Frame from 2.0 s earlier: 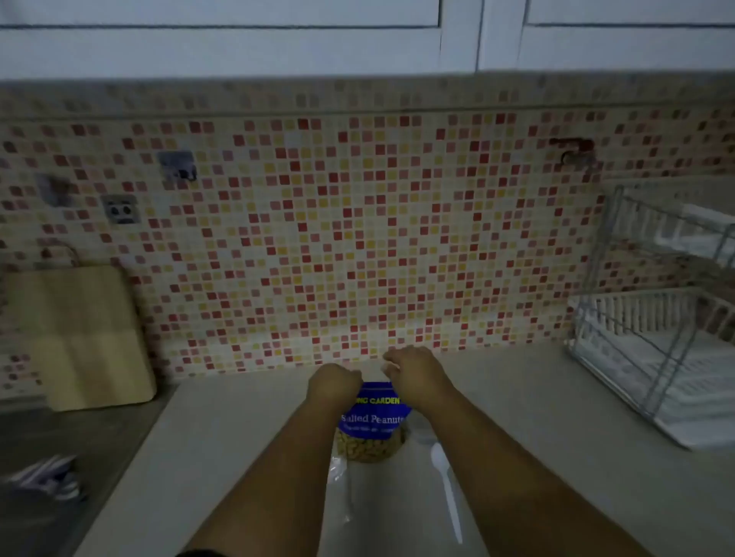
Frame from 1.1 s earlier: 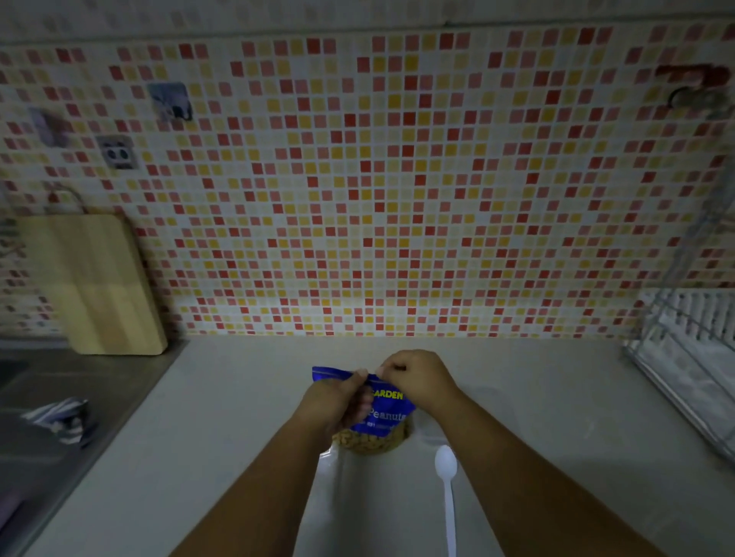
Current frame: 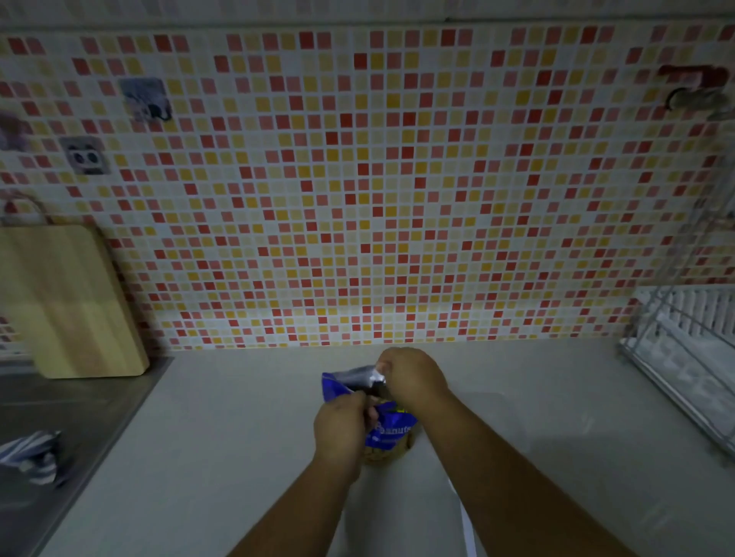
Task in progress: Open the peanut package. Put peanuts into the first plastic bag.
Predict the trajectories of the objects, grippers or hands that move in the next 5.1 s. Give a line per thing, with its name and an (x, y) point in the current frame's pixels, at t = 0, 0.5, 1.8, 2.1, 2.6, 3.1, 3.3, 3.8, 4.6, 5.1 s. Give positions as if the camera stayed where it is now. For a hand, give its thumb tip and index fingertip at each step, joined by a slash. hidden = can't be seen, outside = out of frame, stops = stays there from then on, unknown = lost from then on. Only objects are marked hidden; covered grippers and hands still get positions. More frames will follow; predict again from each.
white plastic spoon: (466, 523) (466, 523) (466, 503) (437, 358) (385, 407) (391, 407) stops
left hand: (364, 407)/(377, 415) (364, 414)/(372, 432) (339, 372)/(351, 372) (339, 374)/(352, 374) (340, 375)/(353, 379) (320, 376)/(326, 374) (296, 433)/(298, 430) (318, 499)/(317, 482) (315, 494)/(323, 482) (330, 471)/(339, 464)
right hand: (384, 379)/(387, 375) (390, 343)/(386, 348) (456, 486)/(465, 491) (441, 352)/(433, 345) (396, 397)/(398, 378) (359, 372)/(361, 369) (320, 458)/(326, 463) (333, 497)/(353, 493) (359, 482)/(364, 481) (345, 474)/(343, 476)

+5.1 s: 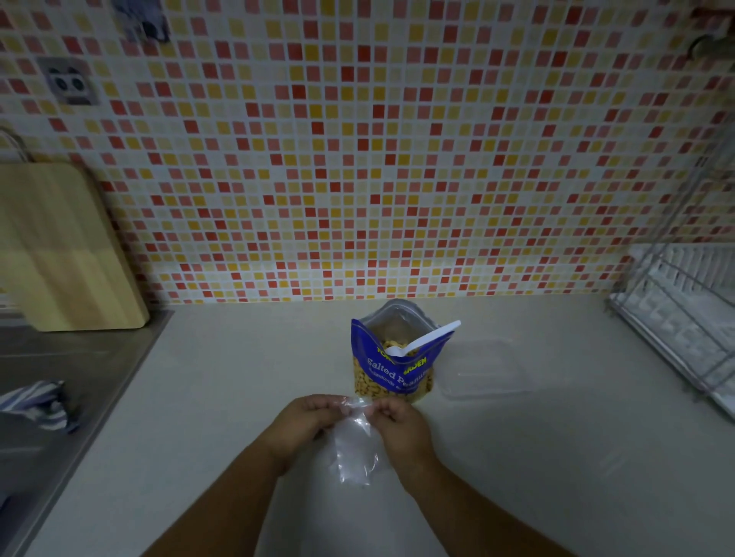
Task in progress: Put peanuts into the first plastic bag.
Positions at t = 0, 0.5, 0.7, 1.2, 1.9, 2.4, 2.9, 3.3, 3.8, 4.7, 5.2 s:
white plastic spoon: (423, 340) (423, 340) (423, 340) (423, 340) (423, 340) (421, 342) (411, 343) (403, 344) (418, 332) (448, 313) (437, 304)
small clear plastic bag: (357, 440) (361, 381) (382, 357) (407, 307) (401, 301) (387, 299) (376, 303) (377, 305) (368, 294) (394, 315) (396, 315)
left hand: (350, 409)/(358, 403) (364, 354)/(356, 357) (380, 332)/(378, 335) (426, 324)/(409, 282) (419, 322)/(420, 283) (400, 314)/(399, 288) (391, 317)/(387, 295) (392, 318)/(388, 295) (383, 305)/(382, 284) (404, 333)/(400, 299) (413, 330)/(410, 304)
right hand: (363, 412)/(363, 413) (372, 341)/(368, 346) (391, 312)/(389, 315) (425, 296)/(414, 291) (403, 305)/(398, 293) (424, 324)/(429, 312) (421, 328)/(419, 318) (413, 340)/(421, 326) (433, 336)/(436, 340) (474, 317)/(474, 312) (454, 295)/(445, 302)

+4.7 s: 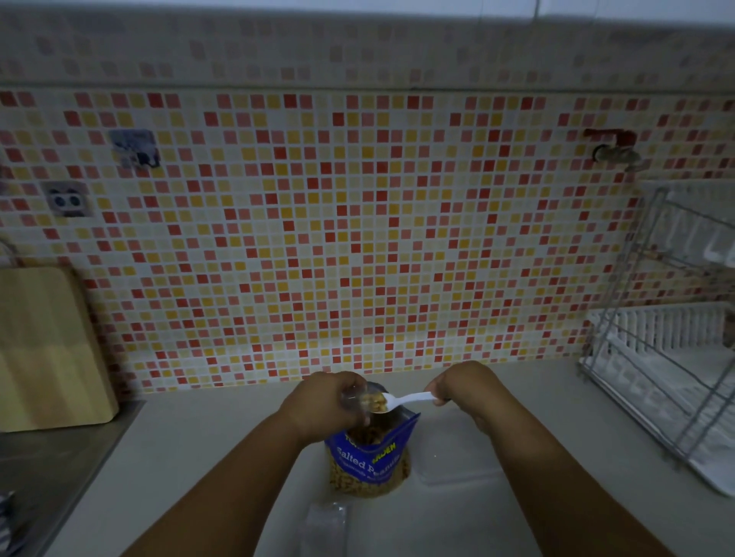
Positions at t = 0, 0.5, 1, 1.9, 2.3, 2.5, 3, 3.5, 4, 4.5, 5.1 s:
white plastic spoon: (407, 399) (390, 393) (386, 383) (380, 356) (380, 424) (369, 434) (377, 426) (403, 402) (401, 394) (377, 355) (377, 432)
small clear plastic bag: (357, 402) (358, 402) (357, 395) (342, 376) (341, 390) (340, 392) (335, 389) (333, 392) (355, 399) (342, 377) (336, 390)
left hand: (370, 419)/(366, 382) (378, 415)/(375, 387) (375, 404)/(373, 375) (361, 380)/(357, 356) (357, 394)/(354, 369) (357, 396)/(355, 370) (353, 392)/(352, 370) (351, 404)/(348, 372) (370, 417)/(367, 376) (364, 380)/(361, 361) (353, 376)/(345, 355)
right hand: (437, 397)/(439, 391) (414, 378)/(408, 384) (398, 370)/(393, 376) (410, 346)/(396, 343) (386, 415)/(389, 400) (378, 426)/(384, 407) (394, 408)/(402, 420) (434, 401)/(440, 396) (427, 395)/(428, 391) (405, 347)/(387, 344) (358, 403)/(362, 390)

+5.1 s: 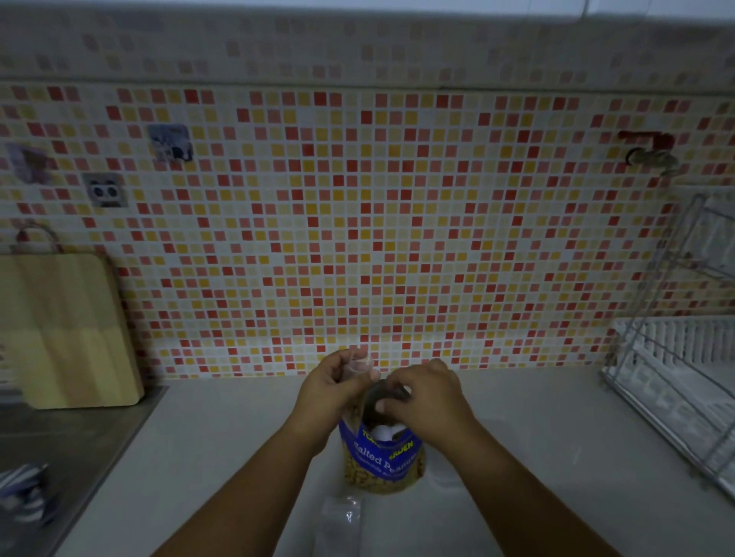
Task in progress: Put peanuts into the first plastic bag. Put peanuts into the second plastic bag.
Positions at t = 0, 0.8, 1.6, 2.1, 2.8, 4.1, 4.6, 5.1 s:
white plastic spoon: (394, 430) (412, 421) stops
small clear plastic bag: (357, 385) (422, 496) (428, 546) (428, 543) (420, 530) stops
small clear plastic bag: (339, 527) (339, 527) (339, 527) (339, 527) (331, 540) (341, 433) (372, 408) (376, 390)
left hand: (373, 372)/(366, 351) (409, 478)/(404, 473) (399, 513)/(399, 513) (399, 509)/(389, 507) (317, 527)/(311, 511) (349, 427)/(327, 434) (393, 434)/(389, 362) (397, 409)/(394, 367)
right hand: (378, 400)/(382, 387) (430, 469)/(428, 469) (433, 516)/(433, 519) (433, 511)/(442, 516) (341, 525)/(366, 519) (361, 405)/(358, 414) (397, 398)/(395, 390) (388, 390)/(378, 382)

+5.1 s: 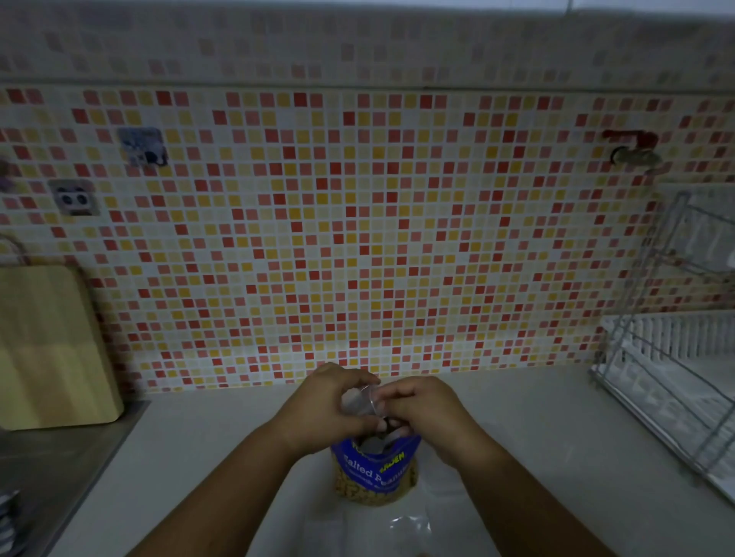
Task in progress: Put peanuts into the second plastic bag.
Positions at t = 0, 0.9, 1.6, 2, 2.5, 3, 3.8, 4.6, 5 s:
white plastic spoon: (394, 436) (381, 415) (380, 436) (393, 423) (417, 405) (395, 401) (385, 440) (387, 429) (411, 411)
small clear plastic bag: (363, 405) (342, 398) (344, 407) (335, 396) (349, 409) (371, 409) (346, 388) (338, 385) (342, 397)
left hand: (387, 422)/(383, 377) (360, 409)/(357, 381) (359, 417)/(358, 397) (350, 404)/(346, 377) (364, 425)/(364, 391) (392, 422)/(392, 397) (364, 395)/(357, 371) (353, 388)/(349, 366) (360, 403)/(355, 375)
right hand: (377, 401)/(366, 394) (398, 410)/(393, 393) (399, 420)/(404, 423) (427, 427)/(432, 424) (453, 407)/(453, 396) (415, 391)/(403, 389) (387, 421)/(391, 410) (417, 426)/(416, 426) (448, 413)/(447, 407)

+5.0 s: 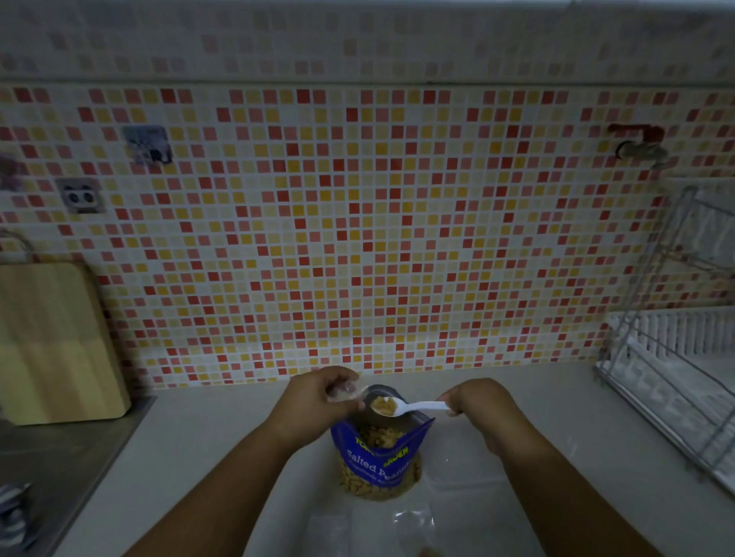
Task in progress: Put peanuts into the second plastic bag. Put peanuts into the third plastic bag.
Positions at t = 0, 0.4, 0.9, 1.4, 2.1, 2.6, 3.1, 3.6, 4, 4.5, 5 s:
white plastic spoon: (415, 407) (418, 392) (383, 367) (391, 429) (400, 429) (407, 430) stops
small clear plastic bag: (346, 393) (363, 399) (353, 391) (345, 394) (380, 473) outside (393, 554) (394, 553) outside hidden hidden
small clear plastic bag: (328, 534) (328, 534) (328, 534) (328, 534) (328, 534) (328, 534) (328, 534) (328, 534) (328, 534) (310, 552) outside
left hand: (363, 398)/(359, 371) (381, 411)/(379, 381) (379, 385)/(372, 368) (360, 378)/(353, 362) (370, 429)/(377, 420) (387, 536)/(386, 550) (372, 522)/(367, 526) (377, 528)/(364, 510) (306, 498)/(305, 501) (311, 532)/(312, 530) (327, 510)/(334, 507)
right hand: (451, 408)/(451, 403) (453, 390)/(449, 381) (410, 375)/(399, 364) (398, 407)/(397, 400) (397, 455)/(397, 463) (400, 550)/outside (399, 524)/(406, 530) (392, 548)/(405, 535) (348, 524)/(366, 533) (337, 526)/(356, 522) (335, 511)/(338, 516)

